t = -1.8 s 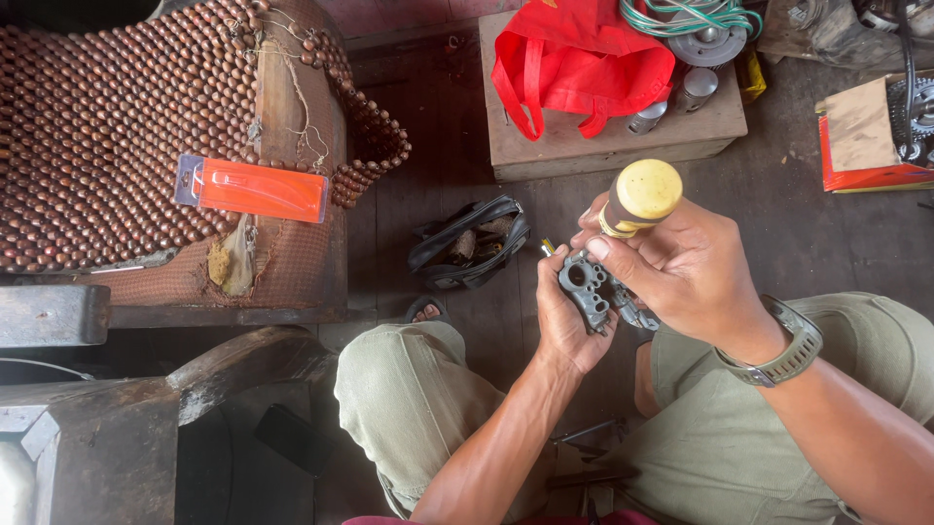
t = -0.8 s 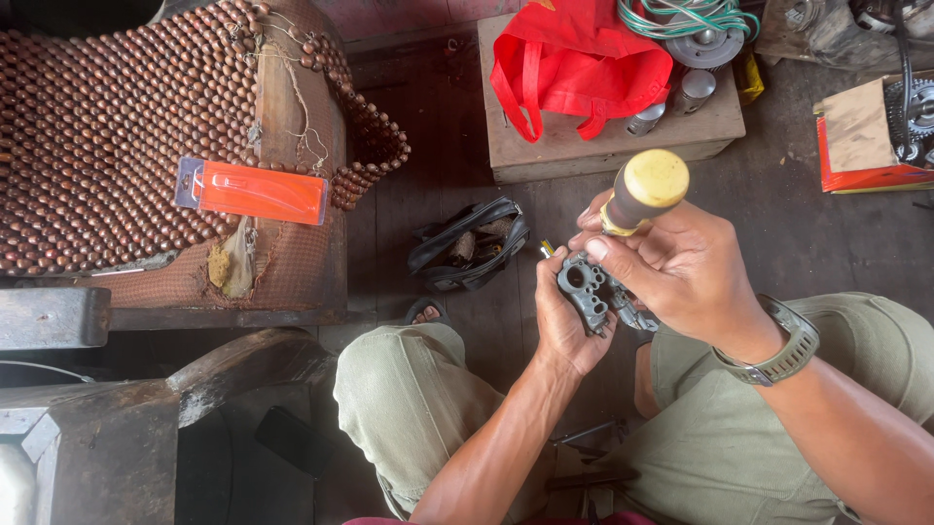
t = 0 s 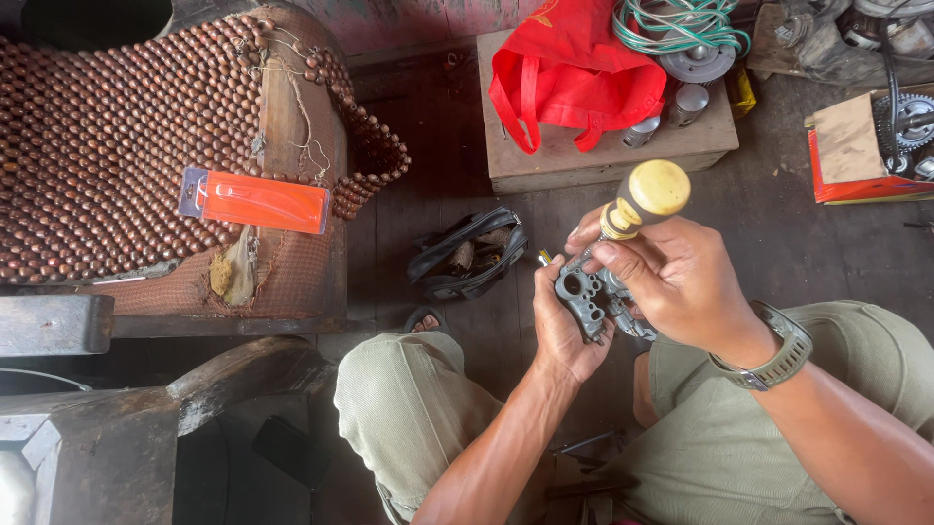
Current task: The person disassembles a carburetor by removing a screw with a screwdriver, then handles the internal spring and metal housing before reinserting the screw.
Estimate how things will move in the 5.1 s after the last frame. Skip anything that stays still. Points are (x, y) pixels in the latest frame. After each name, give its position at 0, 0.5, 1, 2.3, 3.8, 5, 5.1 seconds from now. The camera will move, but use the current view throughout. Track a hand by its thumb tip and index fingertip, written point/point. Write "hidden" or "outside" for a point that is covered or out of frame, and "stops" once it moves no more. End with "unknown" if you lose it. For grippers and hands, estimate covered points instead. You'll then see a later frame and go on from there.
yellow and black screwdriver: (629, 213) (631, 220) (613, 239) (548, 260) (554, 254) stops
left hand: (561, 255)/(594, 256) (567, 243)/(589, 260) (563, 249)/(585, 265) (561, 252)/(576, 274) (559, 252)/(576, 279) stops
right hand: (600, 251)/(585, 245) (590, 248)/(582, 243) (582, 261)/(577, 237) (576, 268)/(583, 267) (580, 267)/(587, 262) (583, 269)/(603, 266) (582, 269)/(596, 265)

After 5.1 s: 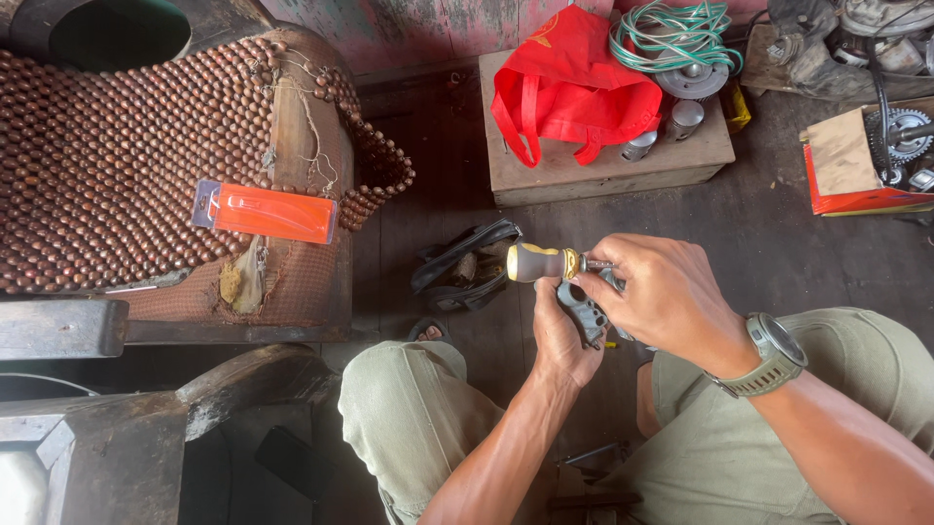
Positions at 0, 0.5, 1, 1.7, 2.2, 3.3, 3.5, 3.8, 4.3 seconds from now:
grey metal carburetor: (588, 305) (591, 305) (587, 306) (590, 305) (549, 290) (525, 313) (532, 310) (545, 291) (534, 255)
yellow and black screwdriver: (559, 264) (561, 261) (555, 265) (561, 260) (632, 189) (590, 184) (619, 164) (707, 208) (699, 258)
left hand: (563, 265)/(575, 288) (568, 267)/(578, 288) (565, 264)/(575, 283) (564, 266)/(572, 286) (511, 262)/(539, 251) (485, 282)/(528, 268) (495, 276)/(537, 265) (513, 240)/(560, 244) (505, 204)/(547, 218)
right hand: (583, 274)/(597, 271) (572, 276)/(598, 263) (585, 277)/(590, 271) (586, 279)/(593, 264) (636, 215)/(649, 234) (584, 204)/(586, 189) (619, 193)/(612, 174) (698, 241)/(700, 209) (700, 285)/(728, 236)

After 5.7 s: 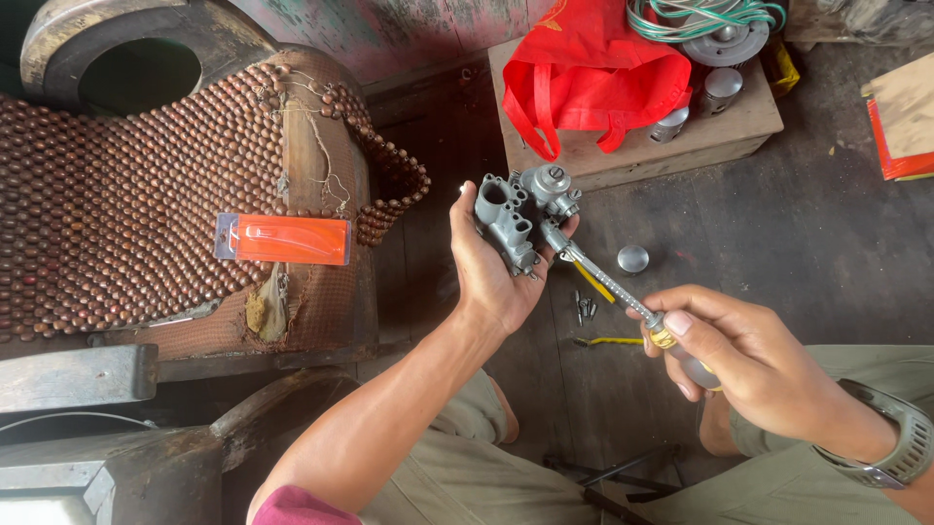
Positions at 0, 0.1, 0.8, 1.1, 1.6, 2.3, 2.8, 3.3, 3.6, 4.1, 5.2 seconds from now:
grey metal carburetor: (522, 213) (523, 213) (517, 214) (514, 214) (514, 214) (517, 216) (525, 216) (551, 234) (577, 252) (586, 279) (577, 306)
yellow and black screwdriver: (658, 330) (656, 329) (652, 308) (650, 307) (650, 309) (643, 316) (644, 297) (703, 281) (700, 305) (724, 328) (680, 316)
left hand: (470, 184)/(529, 179) (471, 183)/(527, 177) (463, 187)/(512, 179) (461, 189)/(508, 181) (458, 191)/(504, 178) (461, 195)/(508, 177) (472, 200)/(523, 191) (505, 217)/(558, 205) (528, 235)/(586, 230) (530, 269)/(586, 258) (527, 304)/(581, 281)
right hand: (676, 320)/(639, 319) (673, 318)/(637, 317) (648, 330)/(633, 299) (643, 327)/(631, 297) (643, 327)/(631, 297) (636, 326)/(620, 307) (641, 312)/(623, 266) (702, 299)/(730, 255) (692, 334)/(747, 297) (731, 352)/(792, 325) (699, 340)/(752, 299)

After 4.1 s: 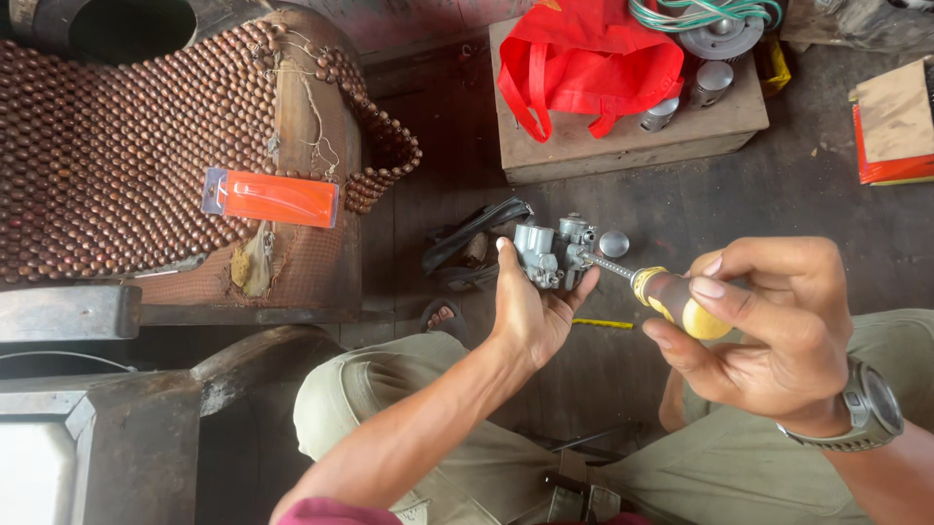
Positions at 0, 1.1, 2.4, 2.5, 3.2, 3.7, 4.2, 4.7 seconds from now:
grey metal carburetor: (555, 252) (545, 279) (550, 273) (550, 274) (547, 274) (551, 276) stops
yellow and black screwdriver: (658, 289) (627, 282) (625, 289) (625, 290) (622, 286) (616, 279) (614, 276) (607, 280)
left hand: (502, 239)/(557, 233) (499, 274)/(551, 256) (504, 272)/(558, 250) (503, 272)/(557, 250) (503, 273)/(554, 250) (506, 274)/(559, 253) (513, 277)/(566, 259) (512, 279)/(567, 260)
right hand: (664, 312)/(712, 285) (643, 305)/(687, 266) (646, 305)/(694, 288) (645, 309)/(692, 290) (642, 308)/(682, 295) (649, 311)/(658, 294) (659, 306)/(657, 262) (648, 313)/(654, 269)

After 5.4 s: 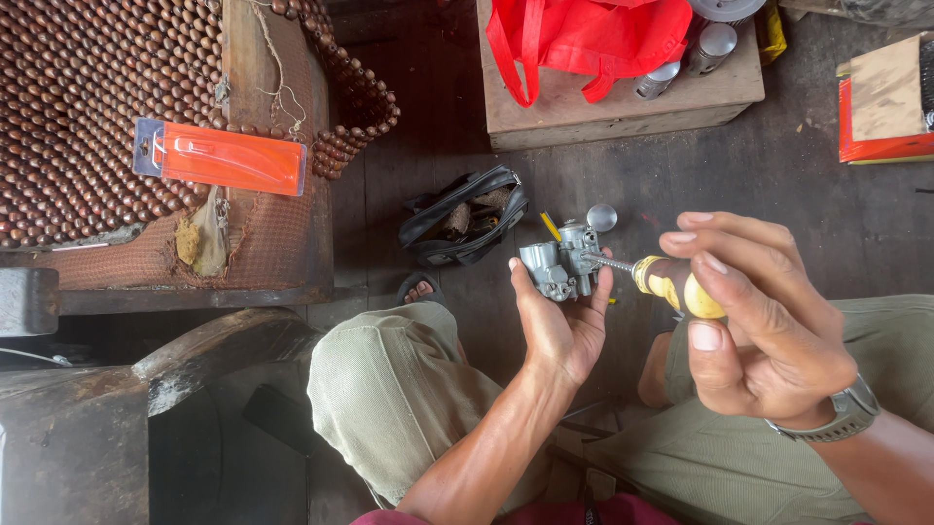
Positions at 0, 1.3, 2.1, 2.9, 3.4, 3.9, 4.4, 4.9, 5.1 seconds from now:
right hand: (712, 320)/(706, 264) (691, 306)/(722, 270) (685, 330)/(707, 268) (727, 313)/(721, 261) (722, 322)/(697, 273) (718, 331)/(699, 274) (697, 320)/(706, 274) (729, 310)/(725, 257) (690, 310)/(705, 279)

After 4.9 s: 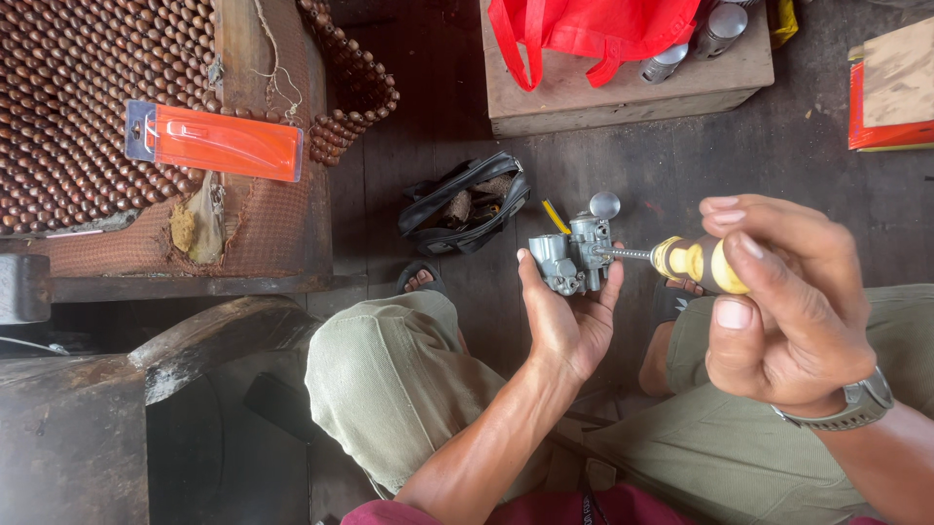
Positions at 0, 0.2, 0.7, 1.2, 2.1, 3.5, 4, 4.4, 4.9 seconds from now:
yellow and black screwdriver: (679, 260) (676, 268) (676, 259) (667, 265) (671, 273) (659, 254) (673, 264) (676, 269) (676, 250)
right hand: (740, 301)/(738, 246) (698, 301)/(715, 268) (722, 302)/(751, 234) (663, 289)/(753, 198) (618, 274)/(645, 258) (637, 269)/(615, 251) (628, 263)/(626, 258) (619, 268)/(634, 241) (636, 258)/(631, 256)

